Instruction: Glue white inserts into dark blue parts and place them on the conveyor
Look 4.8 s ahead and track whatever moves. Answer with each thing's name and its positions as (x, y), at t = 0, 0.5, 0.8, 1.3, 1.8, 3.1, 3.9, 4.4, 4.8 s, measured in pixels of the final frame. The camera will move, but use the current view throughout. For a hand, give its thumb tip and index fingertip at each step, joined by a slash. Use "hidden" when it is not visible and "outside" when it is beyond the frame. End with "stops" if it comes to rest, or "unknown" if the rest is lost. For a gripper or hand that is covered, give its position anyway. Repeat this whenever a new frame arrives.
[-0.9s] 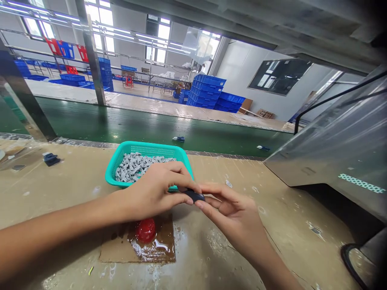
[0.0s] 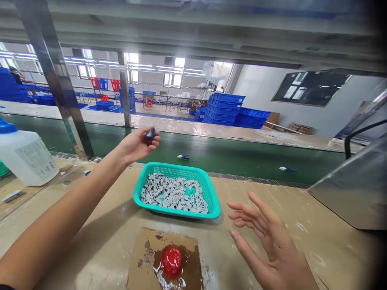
dark blue part with pale tip: (150, 135) (105, 158) (109, 153) (105, 149) (105, 149) (105, 149) (105, 149) (105, 149) hidden
dark blue part with pale tip: (184, 157) (184, 157) (184, 157) (162, 152) (148, 146) (190, 207) (183, 190) (188, 191) (197, 206)
small white insert: hidden hidden hidden hidden hidden hidden (196, 257) (202, 255) (219, 234)
left hand: (154, 129)/(159, 136) (111, 164)/(107, 165) (116, 159)/(112, 158) (162, 156)/(164, 148) (155, 146)/(158, 141) (221, 224)/(205, 214) (190, 185)/(193, 177) (192, 186)/(196, 180) (203, 209)/(199, 197)
right hand: (237, 229)/(248, 193) (235, 221)/(241, 190) (231, 222)/(230, 194) (200, 201)/(189, 199) (196, 194)/(186, 195) (219, 230)/(214, 228) (207, 259)/(200, 260) (210, 258)/(205, 259) (222, 233)/(219, 231)

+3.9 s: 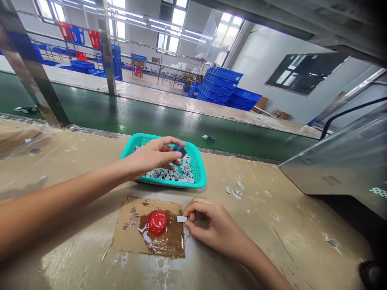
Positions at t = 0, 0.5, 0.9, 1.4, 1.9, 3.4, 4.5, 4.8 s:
dark blue part with pale tip: hidden (186, 152) (201, 168) (194, 156) (198, 170) hidden (58, 107) (58, 107)
dark blue part with pale tip: (209, 138) (209, 138) (209, 138) (209, 138) (209, 138) (209, 138) (177, 125) (182, 128)
small white insert: (181, 218) (188, 217) (208, 200) (196, 159) hidden hidden hidden hidden
left hand: (183, 155)/(186, 148) (185, 156)/(188, 151) (194, 177)/(191, 167) (192, 170)/(188, 162) (194, 176)/(197, 170) (139, 125)/(139, 118) (180, 131)/(180, 122) (185, 134)/(179, 127)
right hand: (191, 220)/(185, 220) (195, 219)/(190, 220) (211, 198)/(208, 197) (197, 163)/(196, 161) (197, 173)/(194, 167) (190, 165)/(184, 168) (191, 221)/(184, 226) (189, 221)/(181, 228)

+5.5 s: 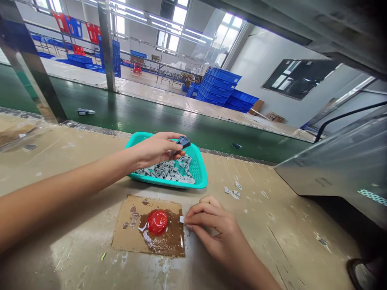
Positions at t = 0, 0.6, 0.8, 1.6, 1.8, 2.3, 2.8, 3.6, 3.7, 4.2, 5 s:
dark blue part with pale tip: (183, 143) (189, 159) (185, 165) (180, 174) (187, 162) (171, 121) (153, 119) (127, 116) stops
dark blue part with pale tip: (237, 146) (237, 146) (237, 146) (237, 146) (237, 146) (237, 146) (237, 146) (196, 130) (191, 128) (167, 119) (165, 137)
small white insert: (182, 219) (208, 199) (206, 152) (184, 171) hidden hidden hidden hidden hidden hidden hidden
small white insert: hidden hidden hidden hidden hidden hidden hidden (221, 206) (220, 209) (199, 211) (197, 208)
left hand: (184, 146)/(187, 138) (193, 154)/(200, 153) (196, 161)/(196, 165) (191, 168)/(182, 175) (196, 157)/(191, 165) (174, 122)/(177, 124) unknown
right hand: (192, 219)/(184, 227) (211, 202)/(209, 202) (212, 160)/(211, 153) (193, 174)/(182, 178) (201, 163)/(194, 159) (184, 172)/(176, 169) (185, 171)/(177, 174) (216, 212)/(213, 208) (214, 214)/(215, 209) (201, 211)/(197, 208) (198, 209)/(195, 208)

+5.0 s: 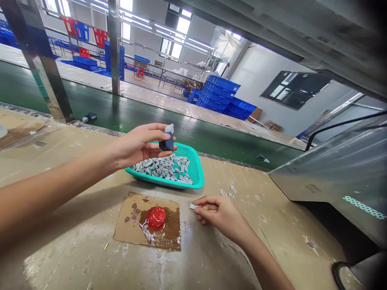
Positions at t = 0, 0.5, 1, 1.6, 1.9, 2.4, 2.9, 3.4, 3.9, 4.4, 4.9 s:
dark blue part with pale tip: (167, 139) (168, 146) (167, 148) (176, 154) (178, 157) (184, 172) (184, 171) (169, 145) (156, 118) (143, 116) (122, 125)
small white insert: (193, 206) (191, 211) (177, 221) (180, 218) (184, 219) (201, 166) (191, 173) hidden hidden hidden hidden
small white insert: hidden hidden hidden hidden hidden hidden hidden hidden hidden (213, 184) (227, 192)
left hand: (173, 137)/(171, 132) (173, 142)/(175, 140) (174, 143)/(178, 140) (178, 157)/(184, 149) (181, 163)/(184, 156) (192, 186)/(181, 173) (193, 182)/(182, 174) (178, 145)/(181, 150) (169, 134)/(166, 148) (145, 126)/(139, 126) (203, 136)/(203, 132)
right hand: (194, 207)/(192, 207) (195, 212)/(190, 212) (183, 221)/(179, 224) (186, 218)/(181, 221) (191, 218)/(186, 220) (202, 168)/(202, 166) (193, 175)/(194, 175) (182, 179)/(182, 150) (182, 169)/(177, 173) (207, 186)/(203, 178) (228, 191)/(221, 187)

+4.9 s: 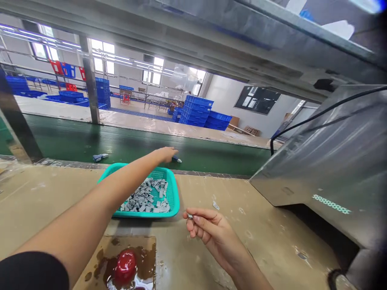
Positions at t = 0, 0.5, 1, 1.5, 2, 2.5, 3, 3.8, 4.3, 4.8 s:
dark blue part with pale tip: (176, 160) (163, 164) (114, 193) (108, 197) (107, 196) (109, 198) (110, 199) (104, 189) (104, 182) (99, 192)
small white insert: (190, 217) (182, 231) (160, 244) (150, 261) (148, 270) (146, 269) (147, 270) (205, 216) hidden hidden
left hand: (176, 155)/(177, 151) (167, 162)/(167, 159) (136, 188)/(141, 181) (135, 190)/(140, 183) (135, 189)/(140, 180) (136, 192)/(140, 184) (137, 192)/(139, 184) (132, 182)/(138, 177) (129, 178)/(132, 176) (132, 188)/(134, 185)
right hand: (191, 215)/(185, 212) (184, 230)/(182, 224) (162, 246)/(159, 241) (157, 262)/(149, 264) (160, 261)/(153, 270) (158, 268)/(153, 278) (156, 265)/(153, 277) (208, 214)/(208, 216) (160, 193)/(155, 196) (158, 192)/(149, 196)

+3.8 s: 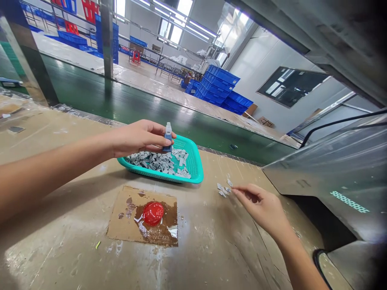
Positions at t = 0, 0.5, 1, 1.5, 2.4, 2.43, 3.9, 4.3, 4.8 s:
dark blue part with pale tip: (167, 139) (162, 136) (159, 145) (156, 139) (161, 138) (161, 139) (173, 150) (176, 159) (182, 157)
small white insert: hidden hidden hidden (173, 151) hidden hidden (176, 215) (188, 201) (189, 156)
left hand: (172, 142)/(177, 139) (164, 139)/(167, 137) (168, 150)/(169, 147) (177, 149)/(169, 146) (183, 157)/(168, 153) (182, 157)/(168, 152) (176, 150)/(179, 147) (176, 166)/(176, 155) (187, 163)/(172, 151)
right hand: (233, 189)/(230, 190) (184, 161)/(178, 163) (184, 160)/(173, 162) (177, 146)/(173, 142) (181, 154)/(171, 148) (181, 155)/(173, 148) (185, 219)/(176, 220) (196, 205)/(190, 205) (194, 161)/(191, 159)

